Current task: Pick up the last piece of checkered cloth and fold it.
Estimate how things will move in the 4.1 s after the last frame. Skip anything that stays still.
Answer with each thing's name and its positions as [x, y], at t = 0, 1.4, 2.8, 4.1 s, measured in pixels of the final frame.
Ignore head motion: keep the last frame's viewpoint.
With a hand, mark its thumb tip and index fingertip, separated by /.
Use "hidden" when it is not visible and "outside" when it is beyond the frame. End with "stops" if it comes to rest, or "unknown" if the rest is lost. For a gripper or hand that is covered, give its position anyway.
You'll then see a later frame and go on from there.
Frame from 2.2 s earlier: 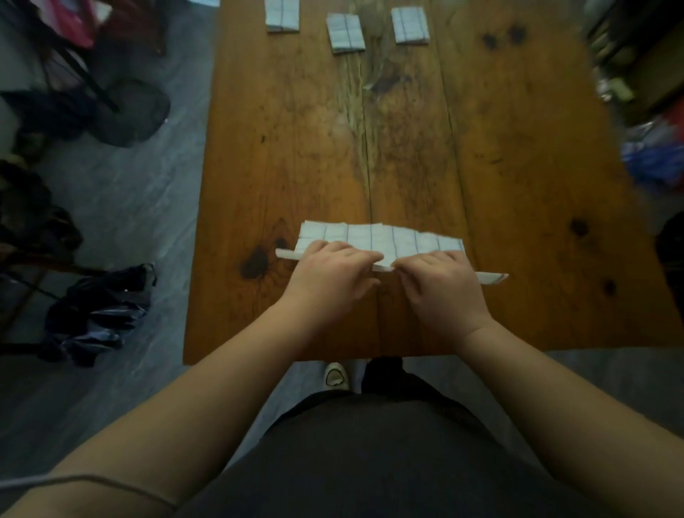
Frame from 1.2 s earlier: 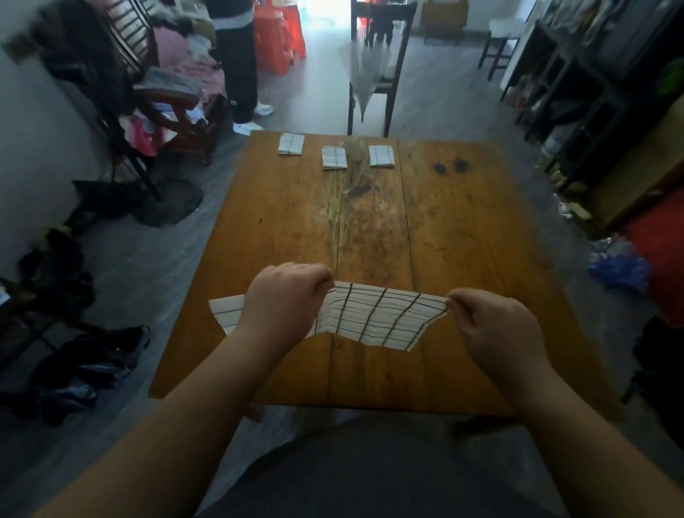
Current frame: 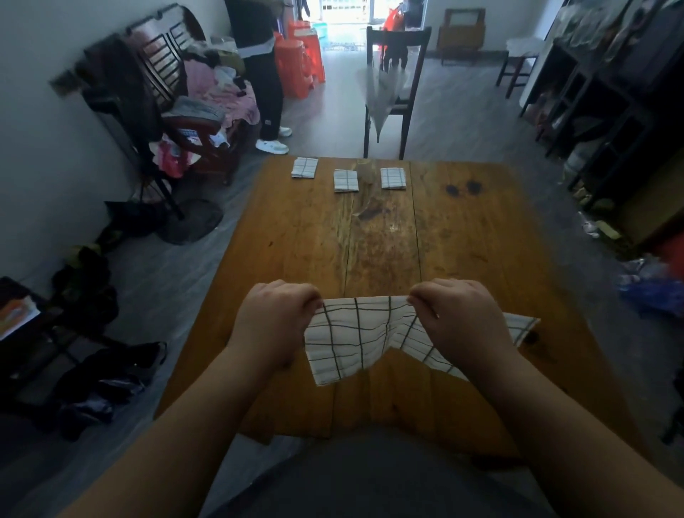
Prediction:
white checkered cloth: [385, 329] [336, 272] [394, 315] [391, 332]
left hand: [319, 296]/[321, 296] [314, 229]/[314, 233] [352, 298]/[362, 296] [393, 289]/[393, 288]
right hand: [414, 295]/[409, 296] [425, 286]/[420, 287] [427, 282]/[417, 288] [414, 300]/[403, 300]

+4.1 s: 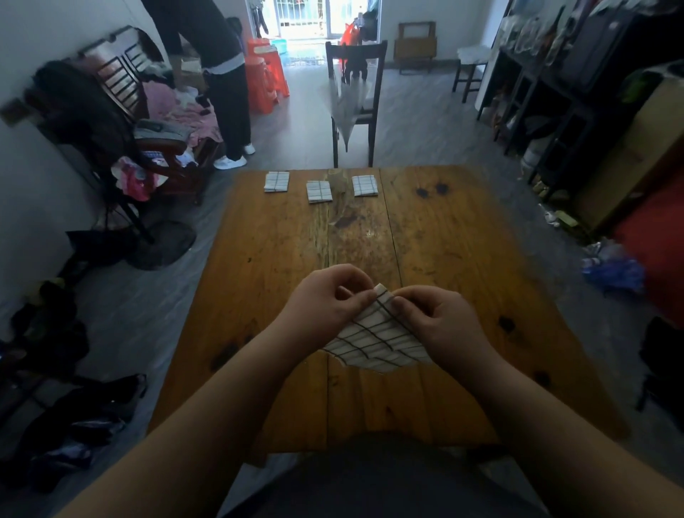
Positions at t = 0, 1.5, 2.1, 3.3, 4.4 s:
white checkered cloth: [377, 333] [365, 340] [362, 318] [339, 317] [316, 318]
left hand: [375, 291]/[375, 290] [374, 294]/[378, 285] [347, 260]/[354, 259] [333, 255]/[337, 253] [304, 247]/[306, 227]
right hand: [395, 300]/[386, 301] [389, 301]/[380, 302] [419, 306]/[409, 302] [387, 294]/[377, 297] [352, 309]/[343, 309]

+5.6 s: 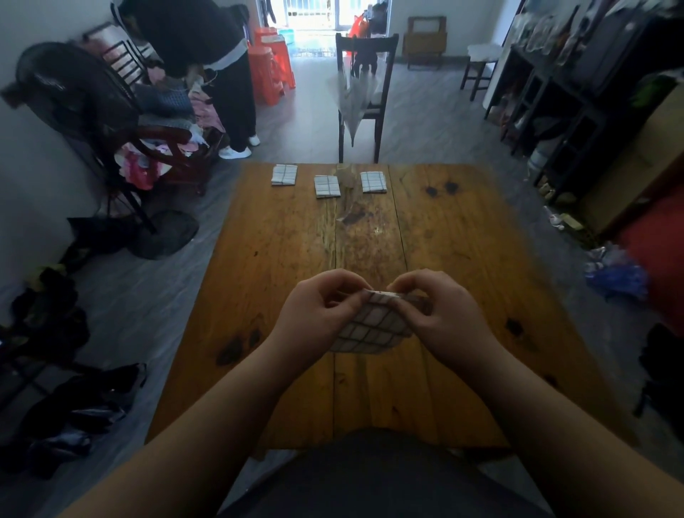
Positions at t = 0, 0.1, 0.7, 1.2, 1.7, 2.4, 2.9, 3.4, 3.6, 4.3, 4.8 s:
white checkered cloth: [371, 323] [371, 325] [381, 317] [384, 322] [387, 337] [395, 336] [409, 321] [398, 339] [414, 325] [408, 312] [413, 314]
left hand: [362, 294]/[370, 292] [358, 290]/[365, 289] [360, 279]/[367, 278] [350, 275]/[361, 274] [376, 296]/[384, 293] [387, 306]/[396, 309] [343, 322]/[352, 320] [408, 300]/[415, 310] [389, 305]/[400, 313] [341, 314]/[351, 313] [386, 295]/[398, 289]
right hand: [390, 300]/[391, 293] [393, 298]/[391, 296] [421, 283]/[415, 284] [429, 282]/[422, 287] [414, 297]/[409, 301] [406, 283]/[403, 285] [435, 268]/[429, 275] [415, 289]/[413, 292] [430, 267]/[427, 270] [434, 255]/[428, 261] [435, 267]/[430, 270]

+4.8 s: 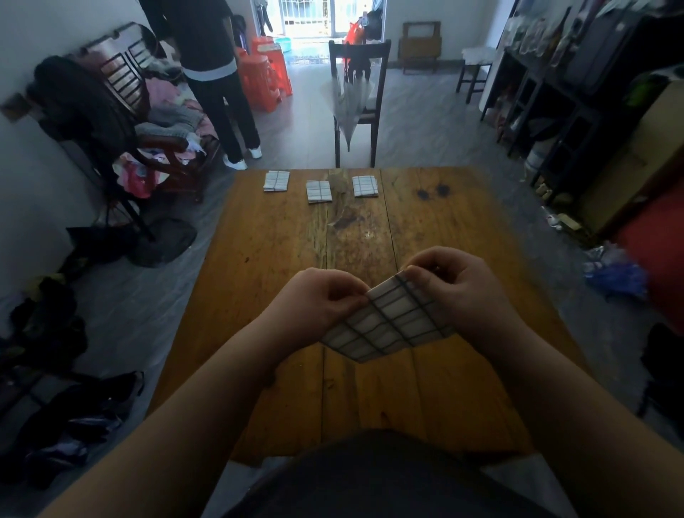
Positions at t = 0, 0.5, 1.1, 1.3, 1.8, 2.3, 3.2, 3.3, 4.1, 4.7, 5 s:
white checkered cloth: [388, 318] [358, 297] [359, 312] [369, 311] [383, 299] [378, 322] [382, 327] [381, 329] [377, 344] [390, 347] [388, 334]
left hand: [361, 299]/[374, 293] [324, 279]/[331, 278] [332, 310]/[332, 299] [335, 313]/[337, 303] [346, 308]/[351, 292] [333, 294]/[346, 291] [350, 310]/[356, 307] [349, 312]/[355, 310] [368, 303]/[369, 305] [378, 295]/[381, 298] [373, 286]/[376, 288]
right hand: [408, 271]/[403, 274] [427, 267]/[385, 285] [388, 309]/[385, 294] [399, 303]/[395, 294] [415, 285]/[407, 278] [422, 301]/[410, 303] [384, 293]/[384, 293] [381, 292]/[379, 293] [385, 311]/[378, 313] [407, 321]/[398, 322] [422, 329]/[417, 327]

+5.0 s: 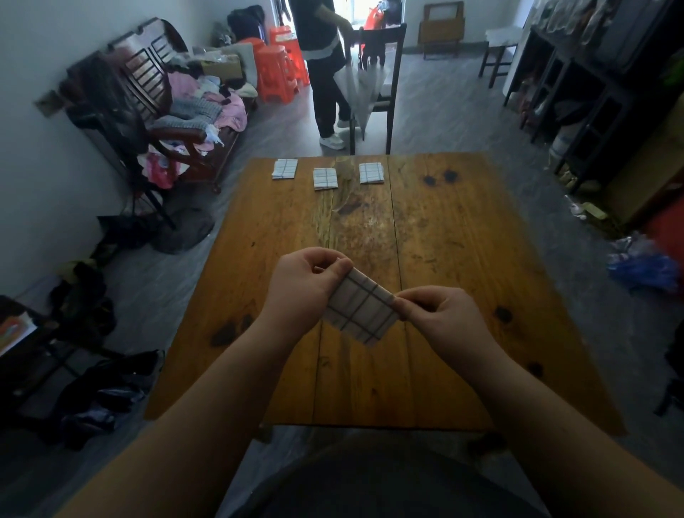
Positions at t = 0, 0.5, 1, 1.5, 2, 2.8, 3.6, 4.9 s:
white checkered cloth: [360, 305] [395, 326] [298, 333] [90, 460] outside outside [26, 163] [224, 60]
left hand: [347, 260]/[350, 262] [387, 283]/[390, 286] [273, 294]/[279, 299] [69, 431]/[70, 427] outside outside [11, 163]/[13, 166] [217, 57]/[218, 60]
right hand: [395, 302]/[389, 300] [399, 300]/[393, 306] [334, 307]/[329, 306] [94, 435]/[104, 443] outside outside [38, 163]/[42, 169] [232, 62]/[230, 62]

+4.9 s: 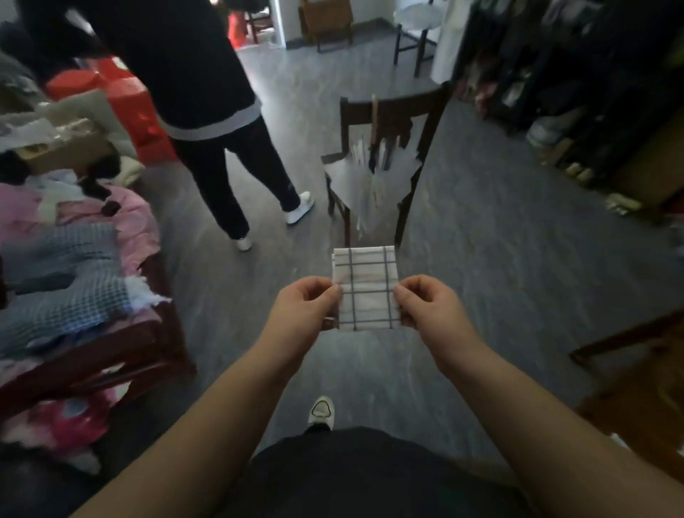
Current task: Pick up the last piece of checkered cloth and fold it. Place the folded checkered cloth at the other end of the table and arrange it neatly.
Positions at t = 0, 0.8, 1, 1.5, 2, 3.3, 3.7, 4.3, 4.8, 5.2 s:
white checkered cloth: [366, 288] [648, 207] outside outside outside outside outside stops
left hand: [337, 288]/[344, 294] [632, 187]/[634, 192] outside outside outside outside outside outside outside outside
right hand: [395, 288]/[395, 295] [681, 218]/[671, 220] outside outside outside outside outside outside outside outside

